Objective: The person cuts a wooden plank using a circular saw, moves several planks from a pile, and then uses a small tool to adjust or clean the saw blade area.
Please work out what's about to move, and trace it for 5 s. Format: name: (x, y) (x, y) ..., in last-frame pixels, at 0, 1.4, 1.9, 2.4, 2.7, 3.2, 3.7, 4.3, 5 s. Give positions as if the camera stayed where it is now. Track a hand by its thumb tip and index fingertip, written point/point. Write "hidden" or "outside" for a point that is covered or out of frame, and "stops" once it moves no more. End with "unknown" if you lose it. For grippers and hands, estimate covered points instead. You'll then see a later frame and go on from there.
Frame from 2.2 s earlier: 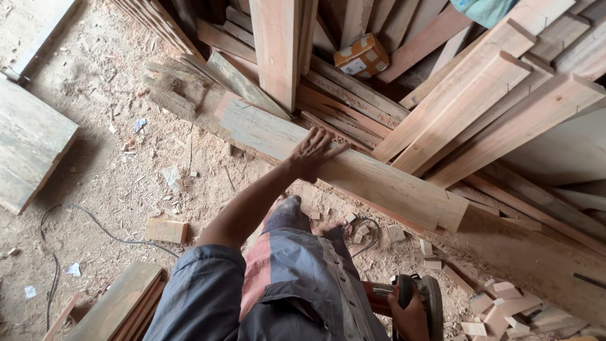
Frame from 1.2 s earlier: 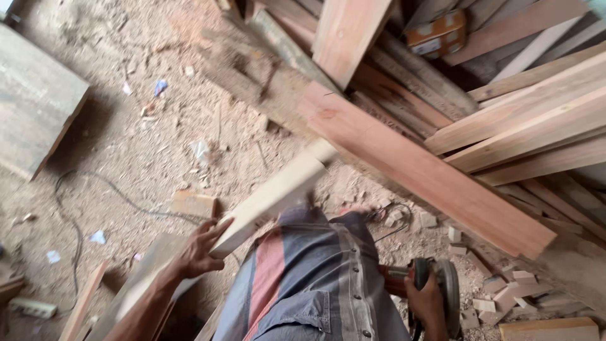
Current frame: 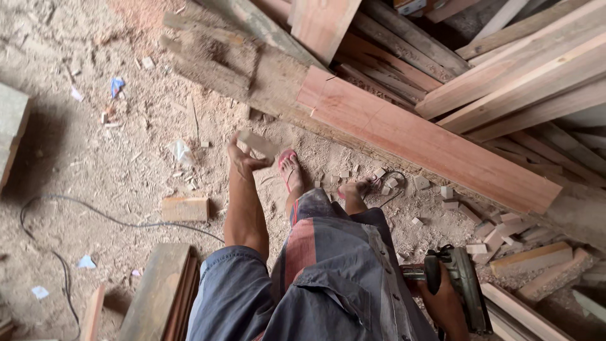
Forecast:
red and grey circular saw: (447, 284) (412, 320) (424, 303) (437, 285) (440, 268) (428, 293) (416, 292) (436, 315) (425, 293)
pale grey wooden plank: (259, 147) hidden hidden hidden hidden (242, 107) stops
saw guide fence (metal rod with wooden crosspiece): outside outside outside outside (583, 204) (582, 241) (580, 320) (522, 257) (494, 234)
left hand: (234, 132)/(252, 135) (507, 192)/(497, 193) (572, 169)/(585, 151) (455, 224)/(455, 224) (416, 171)/(415, 176) (418, 161)/(429, 150) (416, 196)/(430, 200) (428, 198)/(436, 200) (418, 187)/(422, 191)
right hand: (420, 282)/(442, 260) (410, 307)/(425, 303) unknown

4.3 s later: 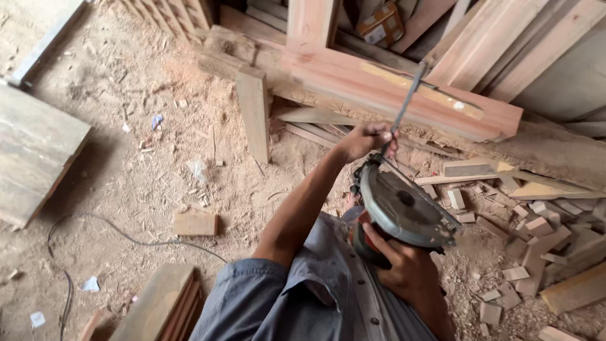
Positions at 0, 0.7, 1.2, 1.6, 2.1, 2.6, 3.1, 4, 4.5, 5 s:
red and grey circular saw: (400, 213) (391, 204) (384, 195) (386, 193) (388, 194) (387, 194) (412, 204) (410, 189) (386, 206) (342, 189)
pale grey wooden plank: (254, 114) (254, 114) (254, 114) (254, 114) (254, 114) (254, 114) (254, 114) (255, 100) (242, 130) (249, 101)
saw guide fence (metal rod with wooden crosspiece): (414, 89) (397, 86) (385, 97) (381, 108) (373, 116) (373, 120) (413, 133) (426, 112) (408, 127) (354, 102)
left hand: (389, 137)/(396, 139) (381, 133)/(386, 137) (385, 124)/(383, 125) (389, 123)/(382, 126) (380, 129)/(374, 132) (376, 134)/(373, 134) (342, 168)/(345, 162) (246, 95)/(250, 85) (231, 133)/(235, 130) (242, 101)/(252, 97)
right hand: (382, 267)/(366, 224) (379, 255)/(361, 213) (364, 247)/(356, 209) (373, 233)/(360, 200) (375, 232)/(361, 200) (373, 234)/(361, 200) (387, 237)/(384, 201) (397, 201)/(415, 182) (365, 217)/(395, 201) (317, 201)/(344, 184)

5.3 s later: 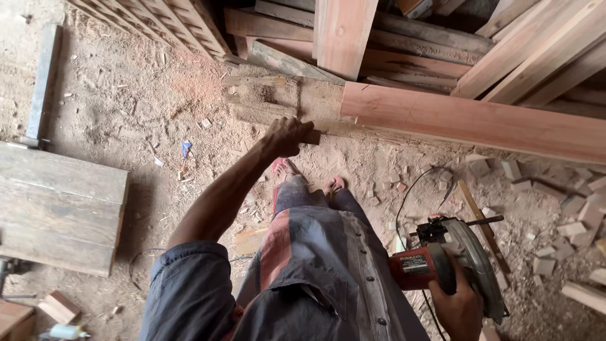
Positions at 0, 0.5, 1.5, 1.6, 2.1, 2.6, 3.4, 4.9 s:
red and grey circular saw: (449, 263) (461, 258) (461, 251) (459, 249) (455, 236) (384, 184) (345, 175) (337, 172)
pale grey wooden plank: (307, 137) (306, 131) (307, 141) (306, 141) (307, 140) (301, 143) (293, 149) (293, 149)
saw guide fence (metal rod with wooden crosspiece): (483, 223) (491, 219) (483, 205) (480, 202) (459, 173) (370, 113) (314, 122) (298, 127)
left hand: (295, 139)/(307, 128) (297, 140)/(303, 126) (294, 138)/(302, 132) (296, 137)/(303, 132) (288, 139)/(300, 133) (283, 138)/(286, 124) (293, 198)/(291, 205) (288, 193)/(293, 190)
right hand: (432, 282)/(453, 251) (448, 274)/(465, 247) (447, 271)/(460, 239) (445, 270)/(458, 239) (452, 266)/(457, 239) (399, 224)/(392, 195) (369, 205)/(356, 179) (359, 226)/(328, 186)

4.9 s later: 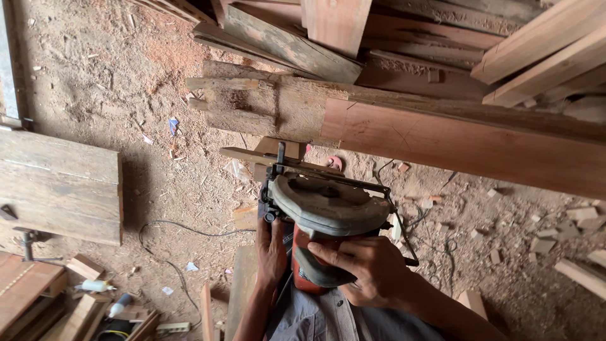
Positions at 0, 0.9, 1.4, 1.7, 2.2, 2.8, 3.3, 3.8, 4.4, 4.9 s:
red and grey circular saw: (327, 220) (337, 219) (335, 220) (335, 221) (332, 223) (336, 225) (332, 226) (344, 244) (423, 232) (432, 232)
pale grey wooden plank: (279, 152) (279, 152) (279, 152) (279, 152) (279, 152) (279, 152) (279, 152) (279, 152) (293, 140) (285, 124)
saw guide fence (metal rod with wooden crosspiece): (280, 163) (289, 161) (288, 162) (286, 163) (283, 168) (290, 172) (287, 179) (299, 197) (396, 174) (425, 172)
left hand: (277, 222)/(282, 213) (280, 221)/(286, 212) (281, 220)/(287, 224) (280, 220)/(286, 227) (280, 217)/(285, 225) (295, 212)/(296, 218) (290, 214)/(291, 218) (306, 220)/(307, 216) (252, 143)/(296, 129) (263, 119)/(282, 114)
right hand: (350, 284)/(316, 244) (360, 278)/(324, 245) (356, 276)/(323, 243) (354, 273)/(321, 246) (345, 270)/(321, 248) (364, 258)/(351, 239) (363, 256)/(355, 242) (366, 280)/(359, 267) (414, 266)/(411, 249) (419, 268)/(421, 252)

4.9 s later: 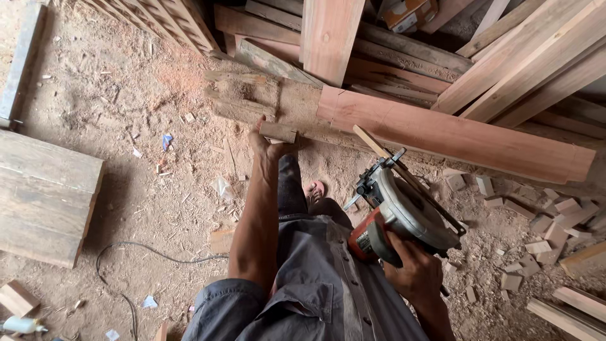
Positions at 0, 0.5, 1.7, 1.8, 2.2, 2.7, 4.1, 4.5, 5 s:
red and grey circular saw: (400, 214) (403, 213) (391, 210) (393, 209) (382, 202) (364, 202) (333, 191) (330, 185) (345, 185)
pale grey wooden plank: (278, 134) (278, 134) (283, 144) (282, 143) (279, 150) stops
saw guide fence (metal rod with wooden crosspiece): (393, 159) (397, 159) (376, 160) (377, 158) (363, 155) (341, 153) (302, 147) (303, 141) (310, 146)
left hand: (262, 120)/(277, 124) (261, 123)/(284, 121) (260, 139)/(275, 141) (258, 144)/(274, 141) (344, 195)/(335, 187) (333, 184)/(316, 185) (294, 189)/(293, 195) (290, 180)/(278, 183) (304, 185)/(304, 182)
right hand: (389, 249)/(391, 234) (392, 252)/(393, 232) (383, 252)/(384, 230) (384, 249)/(386, 228) (389, 236)/(389, 221) (376, 236)/(376, 218) (355, 218)/(350, 203) (352, 216)/(348, 213) (369, 212)/(360, 199)

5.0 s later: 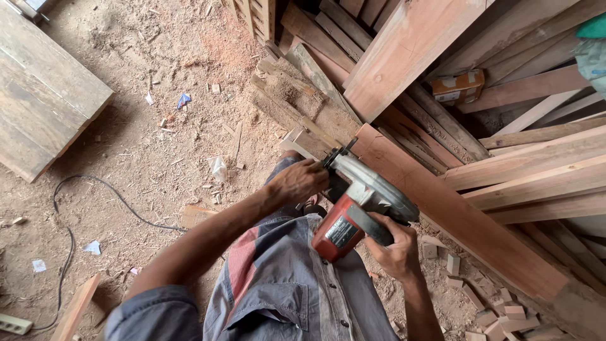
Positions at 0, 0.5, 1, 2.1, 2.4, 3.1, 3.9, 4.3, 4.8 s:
red and grey circular saw: (360, 201) (349, 193) (348, 191) (340, 185) (337, 182) (321, 171) (302, 161) (280, 137) (409, 227)
saw guide fence (metal rod with wooden crosspiece): (343, 152) (334, 145) (333, 144) (321, 136) (319, 132) (304, 117) (288, 103) (261, 70) (415, 173)
left hand: (316, 185)/(317, 182) (321, 173)/(307, 179) (321, 173)/(306, 174) (303, 163)/(301, 148) (301, 161)/(301, 147) (286, 151)/(283, 136) (267, 143)/(267, 129) (212, 109)/(219, 93) (292, 142)/(314, 151)
right hand: (373, 235)/(369, 219) (362, 223)/(363, 210) (365, 222)/(363, 213) (351, 214)/(354, 206) (347, 211)/(350, 202) (331, 195)/(332, 185) (308, 188)/(308, 176) (283, 174)/(285, 155) (395, 255)/(402, 240)

